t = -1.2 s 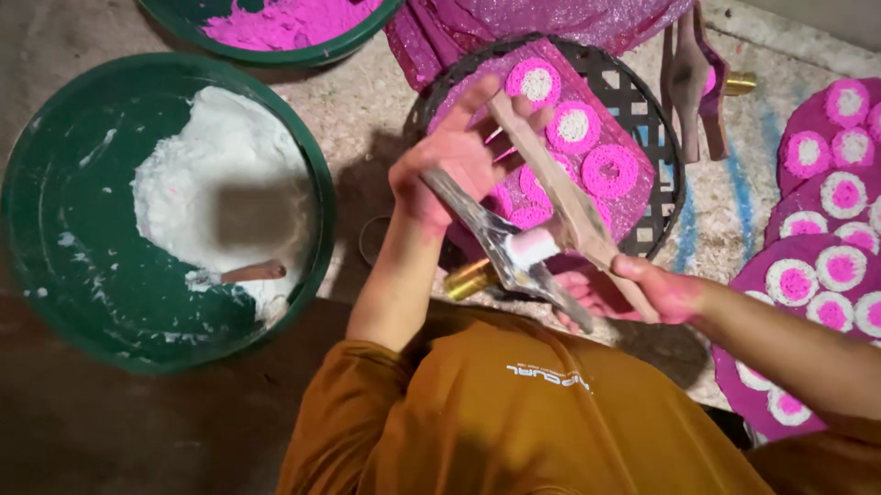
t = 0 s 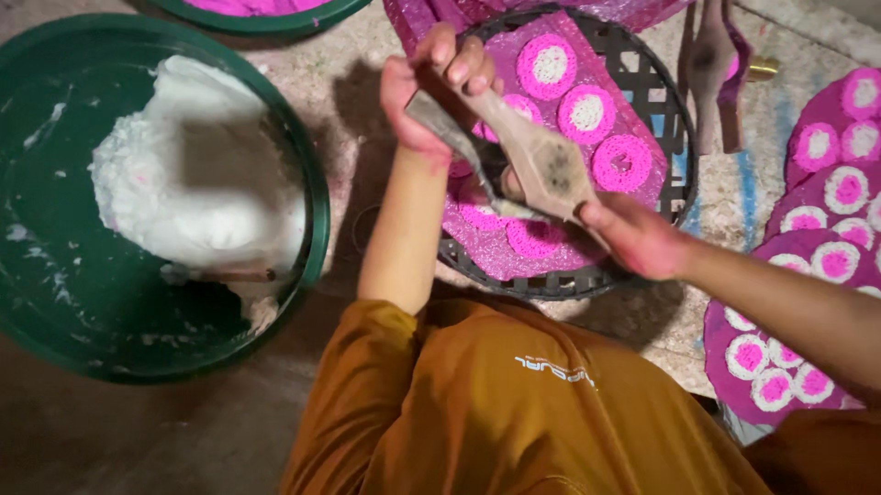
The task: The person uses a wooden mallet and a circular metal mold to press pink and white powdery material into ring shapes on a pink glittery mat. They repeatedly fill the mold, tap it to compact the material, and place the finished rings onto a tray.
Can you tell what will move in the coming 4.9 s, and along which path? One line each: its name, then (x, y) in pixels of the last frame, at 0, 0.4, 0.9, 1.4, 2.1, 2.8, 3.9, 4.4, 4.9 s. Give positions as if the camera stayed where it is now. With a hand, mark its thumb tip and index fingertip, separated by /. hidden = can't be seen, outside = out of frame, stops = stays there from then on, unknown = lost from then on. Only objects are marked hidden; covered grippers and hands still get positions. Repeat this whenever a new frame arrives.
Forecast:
wooden dough press with brass nozzle and white plunger: (534, 172) (605, 209) (592, 200) (666, 207) (684, 178) (671, 140) outside stops
pink mat with white-centered pink rings: (564, 144) (564, 144) (564, 144) (564, 144) (564, 144) (564, 144) (564, 144) (580, 159) (564, 177)
round black lattice tray: (557, 151) (557, 151) (557, 151) (557, 151) (557, 151) (557, 151) (550, 152) (556, 164) (535, 164)
left hand: (409, 63)/(440, 66) (510, 106)/(535, 98) (519, 87)/(544, 102) (619, 82)/(653, 88) (684, 28)/(707, 47) outside/(667, 7) (441, 98)/(441, 84) (442, 79)/(432, 74) (435, 85)/(429, 76)
right hand: (596, 208)/(572, 224) (683, 240)/(634, 262) (657, 245)/(629, 261) (753, 252)/(698, 267) (786, 229)/(706, 233) (751, 168)/(713, 197) (636, 24)/outside (673, 167)/(679, 156) (651, 168)/(659, 166)

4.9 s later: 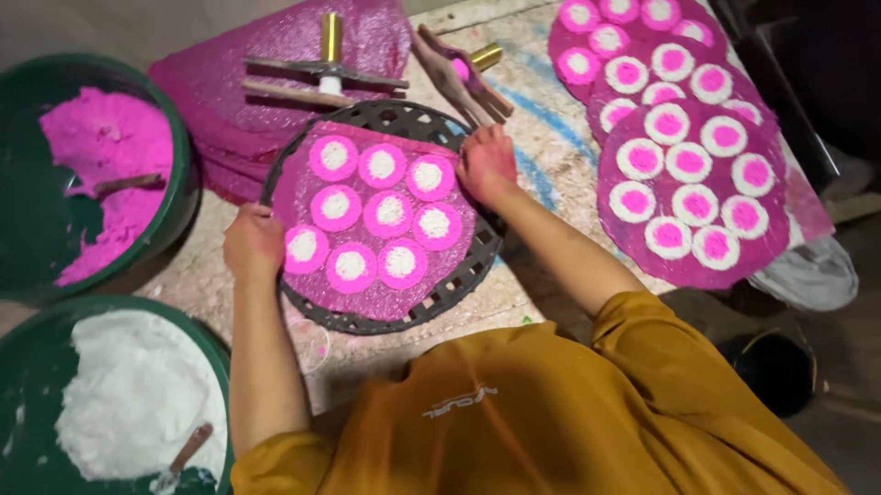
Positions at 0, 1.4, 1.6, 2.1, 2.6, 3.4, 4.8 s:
wooden dough press with brass nozzle and white plunger: (330, 80) (330, 80) (330, 80) (330, 80) (330, 80) outside (610, 82)
pink mat with white-centered pink rings: (372, 220) (647, 161) (701, 160) (672, 153) (635, 152) stops
round black lattice tray: (385, 216) (431, 190) (431, 190) (431, 190) (431, 190) (410, 192) (411, 186)
empty pink glittery mat: (282, 76) (282, 76) (282, 76) (282, 76) (282, 76) (282, 76) (324, 36)
left hand: (272, 220)/(265, 217) (477, 145)/(476, 135) (554, 134)/(553, 125) (495, 132)/(494, 111) (337, 326)/(314, 318) (303, 171)/(297, 155) (247, 40)/(233, 53)
right hand: (460, 159)/(465, 154) (698, 138)/(709, 104) (751, 166)/(771, 139) (729, 158)/(737, 148) (486, 85)/(489, 67) (406, 7)/outside (613, 126)/(594, 110)

